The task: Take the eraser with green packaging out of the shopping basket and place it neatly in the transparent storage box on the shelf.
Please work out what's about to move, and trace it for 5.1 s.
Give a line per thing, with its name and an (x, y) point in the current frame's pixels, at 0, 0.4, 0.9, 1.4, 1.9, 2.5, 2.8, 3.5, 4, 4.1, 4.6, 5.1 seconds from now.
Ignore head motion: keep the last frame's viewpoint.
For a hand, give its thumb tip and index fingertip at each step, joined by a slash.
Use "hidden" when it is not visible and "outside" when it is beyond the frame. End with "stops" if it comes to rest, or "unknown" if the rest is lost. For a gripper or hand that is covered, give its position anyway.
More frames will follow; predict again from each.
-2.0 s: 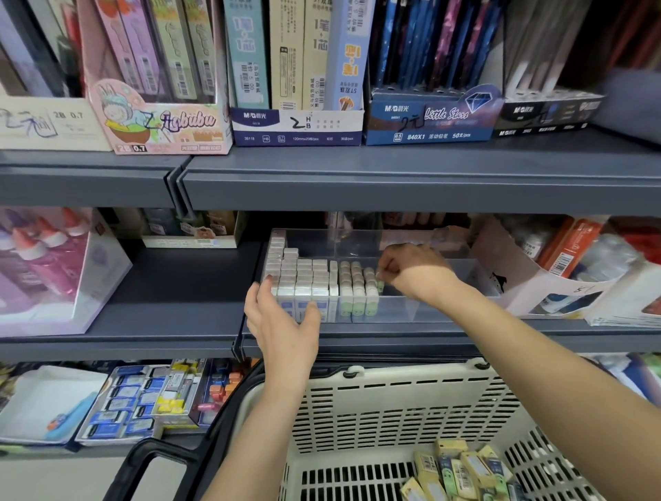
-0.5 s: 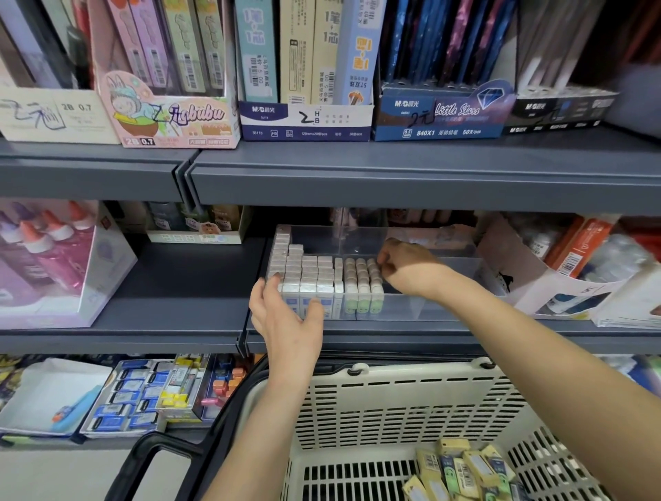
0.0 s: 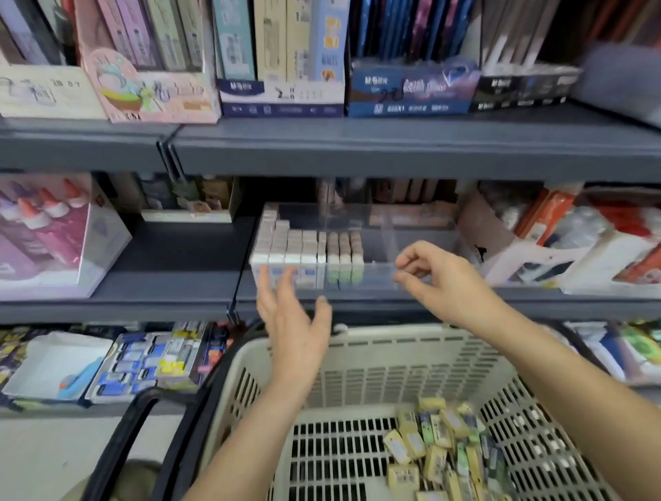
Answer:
green and navy eraser: hidden hidden hidden hidden (364, 428) (356, 445) (329, 427) (320, 438) (326, 446) (325, 446) (332, 464) (334, 461)
left hand: (328, 302)/(307, 270) (392, 401)/(390, 377) (378, 430)/(379, 420) (362, 438)/(364, 424) (370, 432)/(366, 422) (377, 426)/(380, 439) (343, 412)/(349, 418) (344, 423)/(341, 423) (357, 449)/(350, 440) (352, 460)/(346, 442) (359, 487)/(356, 457) (363, 487)/(356, 457)
right hand: (399, 284)/(403, 281) (454, 457)/(452, 414) (420, 461)/(408, 425) (394, 439)/(409, 449) (383, 458)/(396, 456) (368, 440)/(372, 422) (378, 436)/(362, 423) (363, 474)/(363, 449) (362, 478)/(359, 475) outside outside outside

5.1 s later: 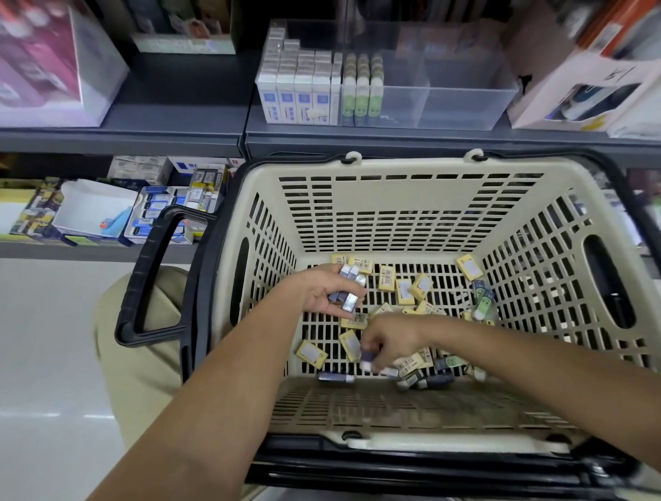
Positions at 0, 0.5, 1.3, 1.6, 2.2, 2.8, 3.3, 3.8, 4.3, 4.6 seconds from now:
green and navy eraser: (367, 359) (402, 235) (436, 129) (425, 44) (390, 99) stops
green and navy eraser: hidden (387, 254) (390, 130) (359, 101) (357, 108) (385, 113) (402, 54) (391, 86) stops
green and navy eraser: hidden (374, 241) (376, 112) (345, 86) (345, 92) (373, 97) (338, 78) (345, 84) (351, 85) (372, 91)
green and navy eraser: hidden (362, 243) (360, 119) (332, 95) (333, 100) (360, 103) (326, 88) (333, 94) (340, 93) (358, 99)
green and navy eraser: (342, 283) (352, 244) (348, 123) (321, 99) (322, 104) (347, 105) (315, 92) (322, 97) (329, 97) (345, 101)
left hand: (366, 300)/(362, 283) (389, 251)/(386, 239) (390, 132)/(382, 119) (357, 101)/(350, 86) (356, 106)/(350, 92) (383, 116)/(383, 100) (351, 92)/(348, 82) (355, 96)/(352, 90) (357, 97)/(358, 92) (373, 106)/(377, 94)
right hand: (370, 369)/(368, 359) (387, 248)/(386, 244) (421, 138)/(425, 125) (434, 42)/(432, 41) (393, 75)/(386, 85) (383, 98)/(382, 74) (407, 46)/(403, 41) (393, 73)/(386, 83) (389, 56)/(380, 57) (372, 81)/(359, 76)

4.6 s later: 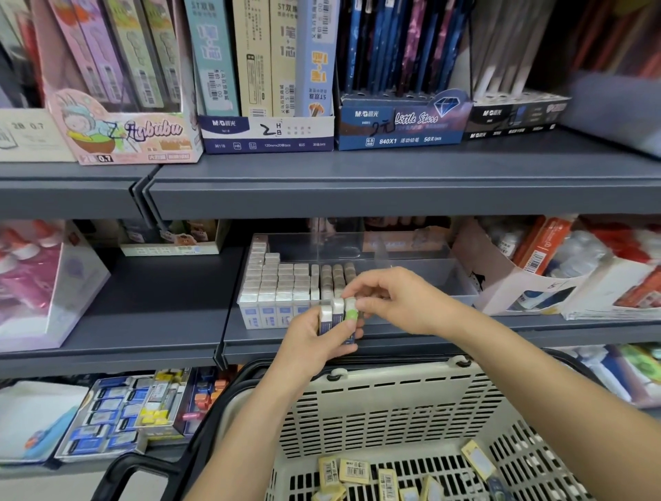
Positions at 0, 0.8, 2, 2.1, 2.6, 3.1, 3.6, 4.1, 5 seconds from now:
green and navy eraser: (351, 313) (365, 282) stops
green and navy eraser: (338, 312) (320, 301) (365, 267) (364, 269) stops
green and navy eraser: (325, 316) (310, 310) (304, 303) (308, 304) (327, 304) (357, 285) (364, 249) (359, 252) (317, 293)
left hand: (353, 320)/(355, 309) (333, 309)/(335, 302) (302, 309)/(315, 303) (305, 305)/(318, 300) (326, 305)/(334, 291) (303, 296)/(308, 284) (281, 301)/(265, 278) (324, 294)/(309, 269) (324, 299)/(313, 283)
right hand: (350, 302)/(338, 298) (364, 277)/(358, 280) (365, 258)/(366, 259) (363, 263)/(363, 263) (362, 261)/(357, 260) (365, 268)/(365, 273) (367, 234)/(367, 231) (360, 244)/(361, 244) (357, 263)/(355, 264)

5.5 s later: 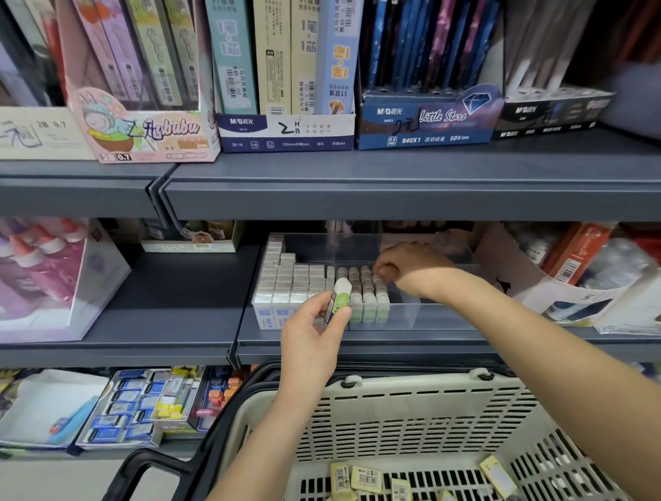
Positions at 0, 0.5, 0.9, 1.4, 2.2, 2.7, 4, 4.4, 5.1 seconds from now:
green and navy eraser: (340, 297) (353, 305) (389, 249) (376, 269) stops
left hand: (348, 306)/(336, 289) (362, 314)/(364, 295) (306, 296)/(301, 280) (306, 299)/(303, 280) (362, 356)/(369, 339) outside outside outside outside
right hand: (380, 264)/(372, 272) (359, 293)/(350, 291) (393, 236)/(391, 233) (379, 265)/(375, 267) (405, 312)/(410, 309) outside outside outside outside

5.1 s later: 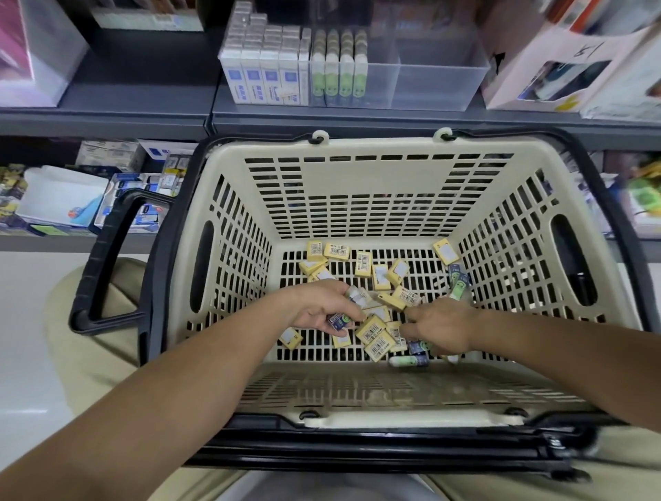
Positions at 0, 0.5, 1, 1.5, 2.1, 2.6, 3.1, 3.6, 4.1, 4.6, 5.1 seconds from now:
bunch of green and navy erasers: (348, 312) (354, 309) (349, 279) (348, 278) (343, 265) (350, 269) (358, 278) (364, 300) (358, 294) (357, 283) (357, 186)
green and navy eraser: (408, 361) (408, 361) (408, 361) (408, 361) (408, 361) (408, 361) (408, 361) (408, 361) (408, 361) (407, 346) (393, 215)
left hand: (365, 321)/(365, 309) (375, 288)/(371, 299) (372, 275)/(366, 268) (369, 269)/(363, 264) (365, 256)/(355, 245) (370, 256)/(362, 252) (378, 271)/(364, 258) (386, 303)/(379, 291) (376, 301)/(365, 277) (376, 288)/(364, 263) (377, 184)/(369, 155)
right hand: (432, 337)/(408, 327) (375, 314)/(373, 293) (449, 310)/(441, 276) (402, 279)/(405, 265) (419, 269)/(422, 258) (360, 266)/(366, 252) (442, 342)/(433, 329) (386, 311)/(383, 295) (423, 354)/(414, 349) (423, 347)/(410, 342) (394, 215)/(391, 208)

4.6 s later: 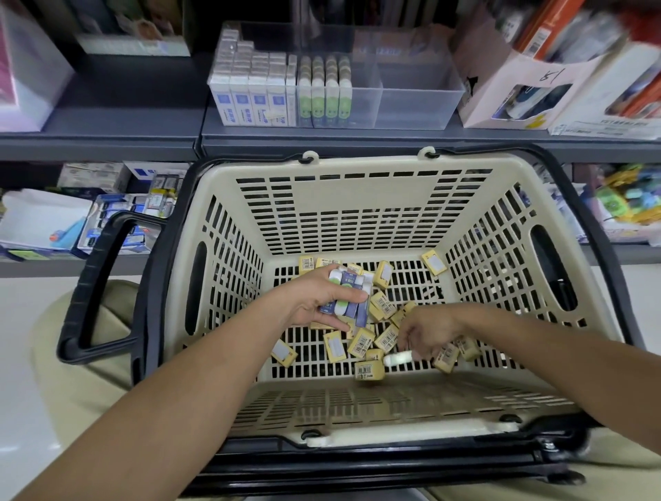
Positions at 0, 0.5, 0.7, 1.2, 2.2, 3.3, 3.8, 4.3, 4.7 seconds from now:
bunch of green and navy erasers: (349, 296) (347, 203) (332, 131) (320, 107) (320, 112) (315, 108) stops
green and navy eraser: (401, 357) (383, 229) (384, 162) (362, 75) hidden (356, 90) stops
green and navy eraser: hidden hidden hidden hidden (349, 123) (365, 64) (368, 62) (358, 87) (357, 80)
left hand: (368, 302)/(355, 276) (366, 201)/(358, 174) (354, 132)/(343, 103) (340, 106)/(325, 82) (345, 117)/(331, 93) (342, 114)/(327, 90) (341, 114)/(327, 90) (341, 114)/(326, 90) (344, 119)/(329, 94)
right hand: (416, 357)/(403, 353) (384, 231)/(380, 223) (384, 162)/(384, 148) (361, 72)/(363, 66) (341, 100)/(335, 96) (371, 41)/(368, 37) (375, 42)/(372, 34) (358, 69)/(350, 78) (335, 82)/(328, 79)

